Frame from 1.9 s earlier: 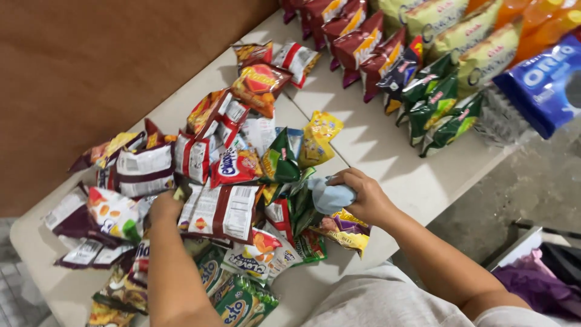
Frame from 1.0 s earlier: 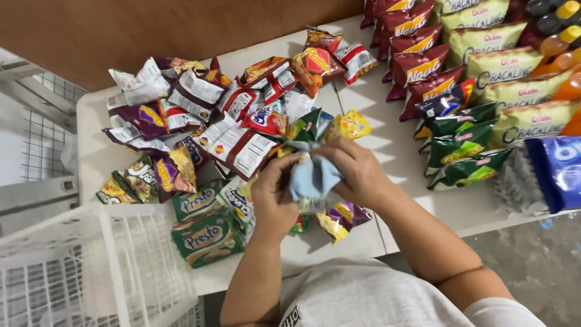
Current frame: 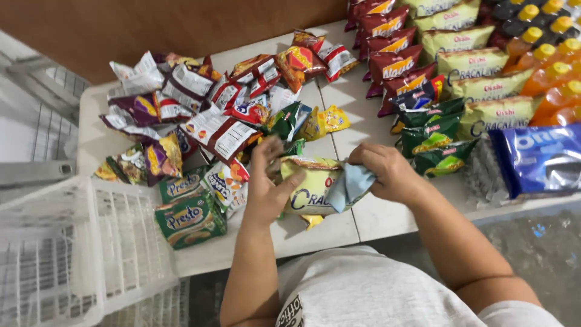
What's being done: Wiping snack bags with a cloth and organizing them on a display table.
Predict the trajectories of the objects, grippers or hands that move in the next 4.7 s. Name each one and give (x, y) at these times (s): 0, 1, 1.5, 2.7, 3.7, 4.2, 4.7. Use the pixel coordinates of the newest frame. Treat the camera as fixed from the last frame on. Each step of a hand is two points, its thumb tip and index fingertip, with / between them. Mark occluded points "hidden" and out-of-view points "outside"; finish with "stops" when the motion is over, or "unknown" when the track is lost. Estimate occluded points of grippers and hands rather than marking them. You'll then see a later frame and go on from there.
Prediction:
light blue cloth: (350, 186) (295, 188) (361, 164) (396, 123) (390, 162) (388, 158) (368, 149)
yellow Oishi Cracklings bag: (310, 186) (289, 152) (299, 182) (362, 99) outside outside outside
left hand: (303, 171)/(288, 152) (228, 158)/(245, 155) (219, 154)/(237, 158) (322, 91)/(321, 77) outside outside (317, 112)/(314, 98)
right hand: (356, 167)/(350, 163) (289, 213)/(303, 176) (366, 153)/(362, 151) (391, 109)/(392, 109) (385, 173)/(385, 162) (387, 169)/(384, 162) (371, 150)/(367, 149)

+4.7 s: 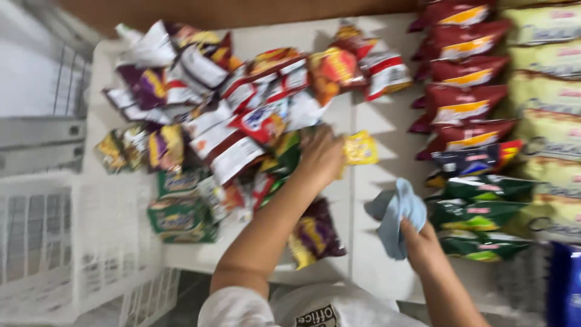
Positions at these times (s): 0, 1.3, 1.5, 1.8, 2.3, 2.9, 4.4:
light blue cloth: (398, 216) (268, 60) (229, 176) (352, 193) (291, 198) (316, 204) (381, 21)
dark red Piattos bag: (275, 64) (236, 62) (210, 159) (271, 179) (279, 218) (269, 183) outside
left hand: (345, 156)/(346, 137) (212, 229)/(208, 204) (213, 178)/(220, 165) (274, 189)/(262, 169) (290, 230)/(285, 212) (275, 207)/(263, 190) outside
right hand: (401, 222)/(396, 213) (274, 93)/(261, 87) (235, 213)/(230, 203) (353, 197)/(348, 174) (284, 219)/(289, 212) (304, 222)/(312, 209) (345, 41)/(355, 41)

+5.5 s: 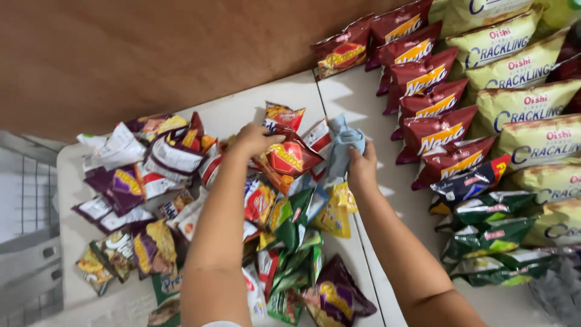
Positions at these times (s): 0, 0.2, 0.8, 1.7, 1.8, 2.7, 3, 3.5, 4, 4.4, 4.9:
light blue cloth: (343, 145) (323, 154) (301, 236) outside outside (362, 205) (370, 207) (366, 192) (361, 191) (343, 192) (362, 205)
dark red Piattos bag: (286, 160) (292, 167) (261, 261) (306, 305) (289, 284) (346, 127) (348, 65) (352, 66) stops
dark red Piattos bag: (193, 135) (193, 135) (193, 135) (193, 135) (193, 135) (193, 135) (193, 135) (193, 135) (193, 135) (193, 135) (204, 130)
left hand: (286, 143)/(269, 140) (290, 151)/(282, 148) (261, 260)/(261, 264) (260, 294)/(272, 295) (246, 286)/(262, 284) (329, 141)/(324, 119) (335, 73)/(335, 56) (323, 63)/(326, 54) (251, 112)/(247, 108) (210, 138)/(191, 138) (210, 132)/(203, 127)
right hand: (350, 147)/(356, 136) (324, 165)/(330, 149) (283, 276)/(280, 265) (339, 300)/(323, 256) (348, 299)/(305, 259) (368, 181)/(369, 187) (379, 188)/(375, 193) (381, 179)/(376, 175) (375, 175)/(369, 171) (354, 176)/(352, 170) (372, 186)/(371, 183)

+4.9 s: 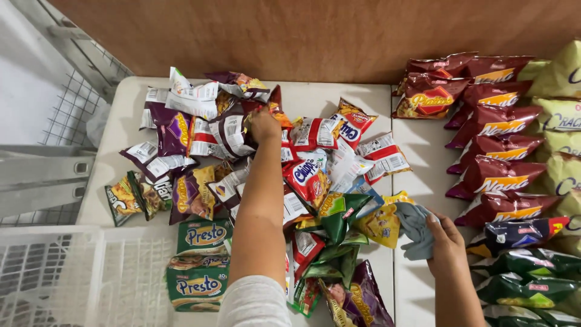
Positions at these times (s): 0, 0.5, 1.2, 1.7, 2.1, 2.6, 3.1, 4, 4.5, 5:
light blue cloth: (416, 229) (417, 201) (399, 293) (365, 317) (379, 317) (374, 280) (425, 302) (411, 180) (411, 158) (406, 160)
dark red Piattos bag: (276, 109) (365, 184) outside outside outside outside (406, 302) (436, 118) (440, 111) (430, 120)
left hand: (273, 115)/(268, 108) (336, 186)/(337, 171) (337, 304)/(333, 276) (332, 321)/(341, 321) outside/(345, 325) (311, 296)/(320, 292) (351, 248)/(354, 242) (406, 102)/(407, 102) (409, 100)/(406, 100) (403, 100)/(398, 99)
right hand: (433, 213)/(431, 211) (437, 205)/(432, 182) (391, 310)/(418, 297) outside outside (376, 318)/(391, 306) (454, 316)/(414, 288) (430, 162)/(434, 159) (430, 131)/(445, 130) (421, 137)/(438, 145)

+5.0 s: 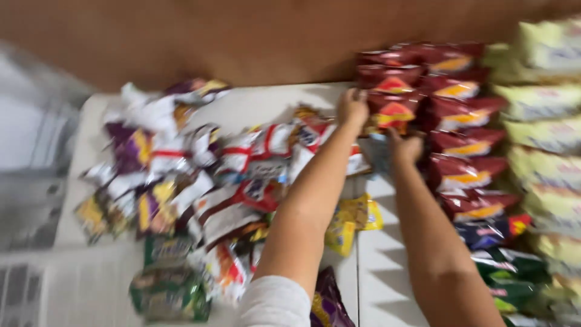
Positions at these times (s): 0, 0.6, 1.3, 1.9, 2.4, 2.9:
light blue cloth: (377, 153) (332, 236) (263, 260) (275, 325) outside outside
dark red Piattos bag: (393, 111) (383, 123) stops
purple Piattos bag: (130, 147) (133, 142) (87, 205) outside (324, 300) (321, 312)
left hand: (364, 92)/(360, 90) (141, 148)/(121, 148) (86, 234)/(84, 231) outside (279, 320)/(285, 321) (265, 318)/(266, 312)
right hand: (389, 128)/(408, 134) (345, 215)/(346, 207) (290, 245)/(287, 233) outside/(280, 326) outside (381, 324)/(376, 280)

